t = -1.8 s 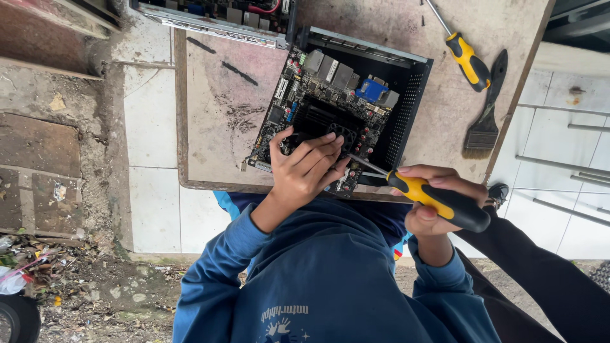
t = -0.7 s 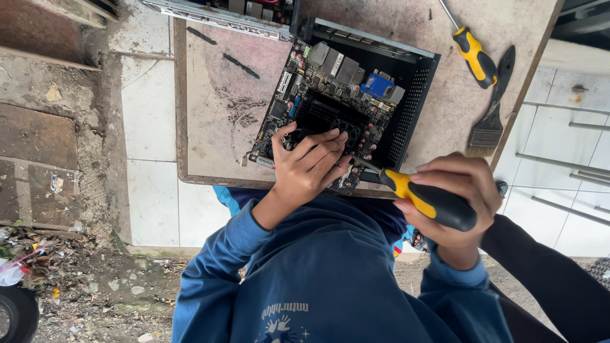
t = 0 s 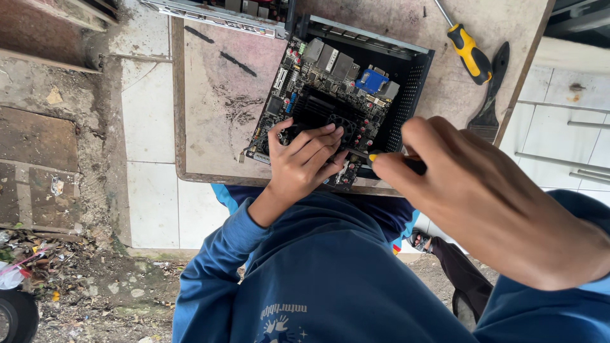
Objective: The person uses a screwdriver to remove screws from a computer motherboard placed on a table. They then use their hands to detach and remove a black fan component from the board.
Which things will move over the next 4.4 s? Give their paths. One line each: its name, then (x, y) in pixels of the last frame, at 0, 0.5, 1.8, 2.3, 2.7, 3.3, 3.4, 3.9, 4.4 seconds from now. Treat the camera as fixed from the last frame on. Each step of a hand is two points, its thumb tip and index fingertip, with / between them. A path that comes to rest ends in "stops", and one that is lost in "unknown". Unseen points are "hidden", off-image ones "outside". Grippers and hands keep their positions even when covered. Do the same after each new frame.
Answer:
yellow and black screwdriver: (379, 160) (380, 167) hidden hidden hidden hidden (379, 163) (361, 160) (391, 164)
left hand: (347, 146)/(342, 140) (350, 145)/(342, 138) (350, 145)/(338, 142) (361, 158)/(340, 146) (356, 164)/(354, 156) (374, 162)/(356, 162) (368, 157)/(368, 165) (359, 175)/(381, 134) (333, 156)/(352, 117)
right hand: (455, 173)/(400, 168) (449, 173)/(386, 175) (440, 180)/(385, 187) (405, 173)/(398, 198) (400, 155)/(332, 133) (370, 164)/(372, 135) (352, 204)/(371, 157) (392, 160)/(389, 155) (404, 191)/(426, 170)

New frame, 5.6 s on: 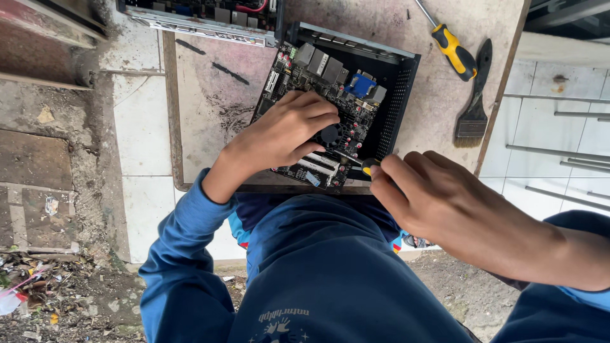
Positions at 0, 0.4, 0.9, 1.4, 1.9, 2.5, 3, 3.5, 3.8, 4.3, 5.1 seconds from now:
yellow and black screwdriver: (373, 169) (370, 168) (366, 167) (352, 161) (391, 167) (465, 128) (448, 85) (417, 18) (437, 15) (361, 149) (382, 139)
motherboard with black fan: (316, 118) (317, 116) (316, 117) (315, 116) (316, 118) (319, 119) (334, 127) (332, 131) stops
small dark screw: (408, 14) (408, 14) (408, 14) (408, 14) (408, 14) (408, 14) (408, 14) hidden hidden hidden (353, 142)
left hand: (322, 151)/(337, 121) (314, 147)/(331, 111) (319, 150)/(327, 113) (319, 149)/(330, 115) (319, 149)/(332, 115) (323, 147)/(334, 116) (343, 149)/(346, 120) (349, 153)/(344, 113) (344, 153)/(348, 116) (334, 165)/(342, 117) (296, 155)/(299, 153)
right hand: (448, 179)/(388, 178) (378, 185)/(390, 183) (359, 179)/(387, 182) (408, 167)/(389, 194) (454, 177)/(396, 179) (465, 163)/(476, 142) (429, 86)/(440, 97) (403, 21)/(415, 17) (423, 18)/(425, 16) (355, 147)/(355, 144) (354, 142)/(360, 141)

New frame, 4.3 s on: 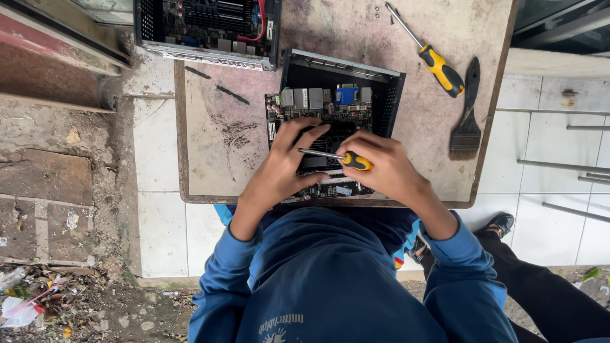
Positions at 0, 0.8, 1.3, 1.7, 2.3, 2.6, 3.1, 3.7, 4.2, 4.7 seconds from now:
yellow and black screwdriver: (350, 159) (369, 150) (371, 145) (371, 146) (336, 171) (340, 169) (342, 170) (398, 174) (412, 176) (377, 179)
left hand: (327, 175)/(331, 130) (291, 166)/(293, 164) (303, 167)/(291, 152) (337, 163)/(323, 124) (330, 168)/(335, 136) stops
right hand: (345, 158)/(344, 155) (344, 154)/(348, 152) (349, 155)/(352, 154) (346, 156)/(352, 153) (327, 165)/(329, 164) (327, 165)/(331, 163) (334, 166)/(333, 162) (399, 188)/(395, 170) (430, 196)/(451, 165) (358, 201)/(384, 164)

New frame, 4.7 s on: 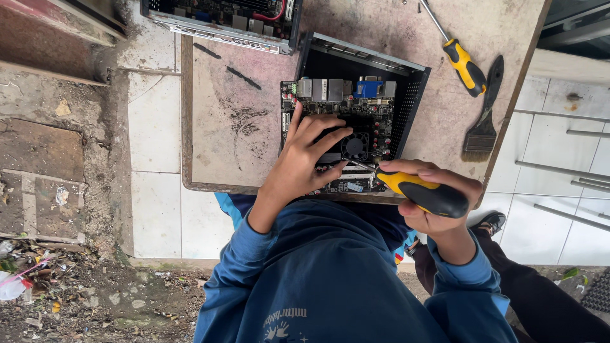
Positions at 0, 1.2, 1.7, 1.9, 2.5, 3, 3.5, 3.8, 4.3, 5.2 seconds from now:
yellow and black screwdriver: (405, 184) (399, 184) (395, 171) hidden hidden hidden hidden (373, 171) (380, 182) hidden
motherboard with black fan: (335, 135) (335, 135) (336, 137) (338, 139) (338, 141) (339, 145) (347, 150) (352, 154) (352, 151) (352, 149)
left hand: (344, 162)/(351, 132) (344, 162)/(351, 132) (348, 159)/(353, 130) (347, 161)/(352, 133) (346, 164)/(352, 133) (351, 161)/(350, 159) (378, 172)/(359, 169) (373, 193)/(386, 160) (375, 211)/(384, 165) (375, 169)/(376, 148)
right hand: (382, 205)/(414, 168) (378, 202)/(398, 168) (355, 196)/(391, 183) (343, 155)/(390, 174) (397, 159)/(379, 156) (384, 170)/(338, 174) (403, 155)/(386, 131) (405, 173)/(392, 161) (422, 188)/(377, 170) (449, 182)/(385, 169)

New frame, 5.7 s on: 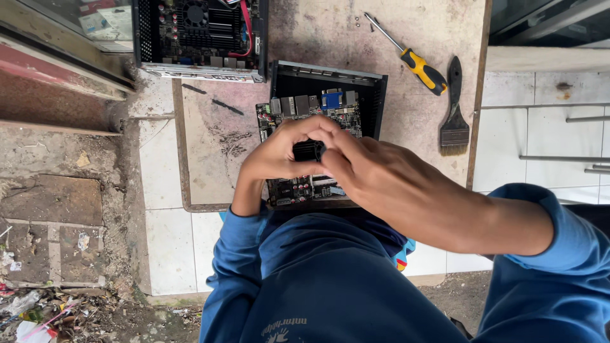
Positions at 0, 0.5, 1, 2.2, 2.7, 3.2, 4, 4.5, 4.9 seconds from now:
yellow and black screwdriver: hidden (343, 159) (331, 169) (333, 170) (338, 174) (346, 168) hidden hidden (334, 198)
left hand: (334, 174)/(341, 140) (331, 167)/(334, 135) (328, 170)/(339, 135) (339, 202)/(337, 137) (330, 183)/(332, 163) (352, 179)/(334, 167) (362, 183)/(349, 165) (350, 179)/(343, 165) (334, 188)/(329, 179)
right hand: (370, 171)/(336, 169) (369, 176)/(328, 168) (357, 175)/(317, 171) (329, 182)/(356, 175) (399, 191)/(324, 186) (327, 167)/(366, 177) (317, 213)/(314, 186) (294, 211)/(291, 214) (307, 229)/(303, 242)

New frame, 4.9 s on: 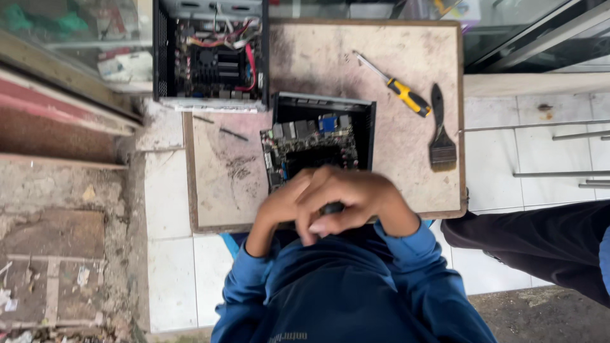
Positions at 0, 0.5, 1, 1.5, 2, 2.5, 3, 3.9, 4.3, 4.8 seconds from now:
yellow and black screwdriver: (332, 208) (347, 193) (336, 198) (327, 194) (333, 178) (321, 175) (323, 177) (326, 181) (330, 190) hidden
motherboard with black fan: (311, 164) (308, 174) (305, 170) (306, 171) (302, 169) (305, 169) (301, 167) (300, 169) (299, 169) (304, 172)
left hand: (332, 207)/(327, 199) (309, 200)/(310, 162) (335, 201)/(326, 165) (332, 203)/(338, 178) (352, 199)/(334, 167) (326, 201)/(332, 163) (330, 190)/(325, 191) (323, 196)/(330, 179) (331, 204)/(330, 183) (334, 199)/(331, 166)
right hand: (309, 235)/(307, 248) (371, 187)/(331, 194) (325, 223)/(342, 192) (319, 222)/(307, 175) (320, 159)/(367, 167) (344, 188)/(336, 189) (308, 187)/(326, 177) (368, 189)/(330, 195) (319, 205)/(342, 183) (322, 194)/(333, 173)

